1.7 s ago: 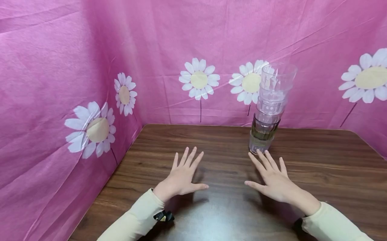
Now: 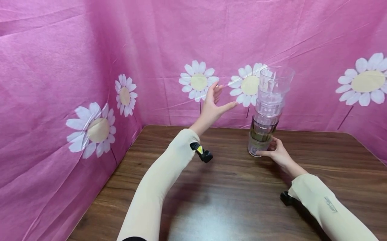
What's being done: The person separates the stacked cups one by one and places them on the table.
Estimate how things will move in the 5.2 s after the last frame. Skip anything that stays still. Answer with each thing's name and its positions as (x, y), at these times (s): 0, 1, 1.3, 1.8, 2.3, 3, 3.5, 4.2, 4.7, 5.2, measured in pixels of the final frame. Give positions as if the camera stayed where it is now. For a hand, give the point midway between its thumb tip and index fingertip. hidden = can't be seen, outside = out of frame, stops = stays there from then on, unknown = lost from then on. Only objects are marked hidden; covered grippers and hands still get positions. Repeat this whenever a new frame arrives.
clear plastic cup: (275, 83) (275, 83) (274, 84) (273, 83) (269, 68) (222, 84) (200, 105) (177, 134) (159, 137) (148, 141)
left hand: (232, 89) (277, 67) (277, 72) (276, 70) (269, 56) (221, 71) (198, 98) (177, 128) (157, 133) (145, 138)

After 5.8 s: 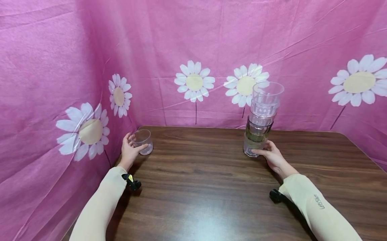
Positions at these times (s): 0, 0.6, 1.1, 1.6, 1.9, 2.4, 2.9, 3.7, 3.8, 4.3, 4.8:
left hand: (139, 140) (138, 134) (142, 118) (167, 107) (185, 102) (215, 95) (244, 87) (267, 86) (268, 86) (269, 88) (271, 90)

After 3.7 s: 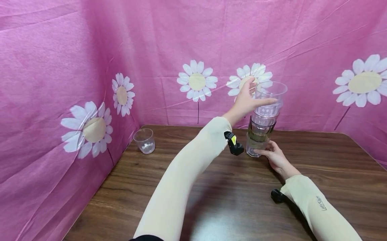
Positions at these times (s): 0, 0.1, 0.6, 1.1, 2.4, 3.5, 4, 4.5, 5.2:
clear faceted cup: (269, 98) (269, 98) (269, 99) (269, 98) (263, 84) (229, 98) (224, 112) (220, 128) (204, 139)
left hand: (270, 86) (271, 86) (272, 88) (274, 90) (263, 73) (229, 89) (224, 105) (221, 122) (206, 135)

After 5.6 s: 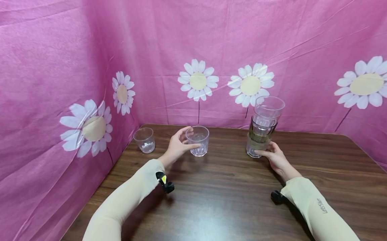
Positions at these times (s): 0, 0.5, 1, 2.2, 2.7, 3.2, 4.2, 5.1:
clear faceted cup: (198, 141) (188, 142) (180, 142) (177, 146) stops
left hand: (199, 136) (189, 137) (181, 138) (177, 144) (176, 144) (176, 143) (189, 119) (225, 114)

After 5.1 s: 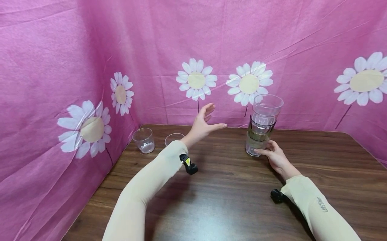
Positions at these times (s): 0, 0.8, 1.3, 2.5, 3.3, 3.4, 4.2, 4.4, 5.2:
clear faceted cup: (266, 110) (266, 110) (266, 110) (267, 110) (268, 110) (268, 110) (266, 102) (265, 99) (258, 96)
left hand: (223, 113) (250, 106) (264, 103) (271, 102) (274, 104) (274, 103) (268, 95) (267, 92) (258, 91)

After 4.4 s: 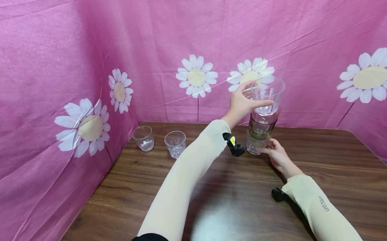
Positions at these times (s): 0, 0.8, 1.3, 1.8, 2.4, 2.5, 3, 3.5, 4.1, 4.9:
clear faceted cup: (267, 97) (259, 94) (248, 100) (239, 104) (228, 120) (227, 122) (220, 128) (212, 135) (209, 140) (209, 147)
left hand: (269, 89) (260, 89) (248, 94) (239, 99) (229, 115) (228, 117) (221, 124) (213, 131) (210, 137) (210, 144)

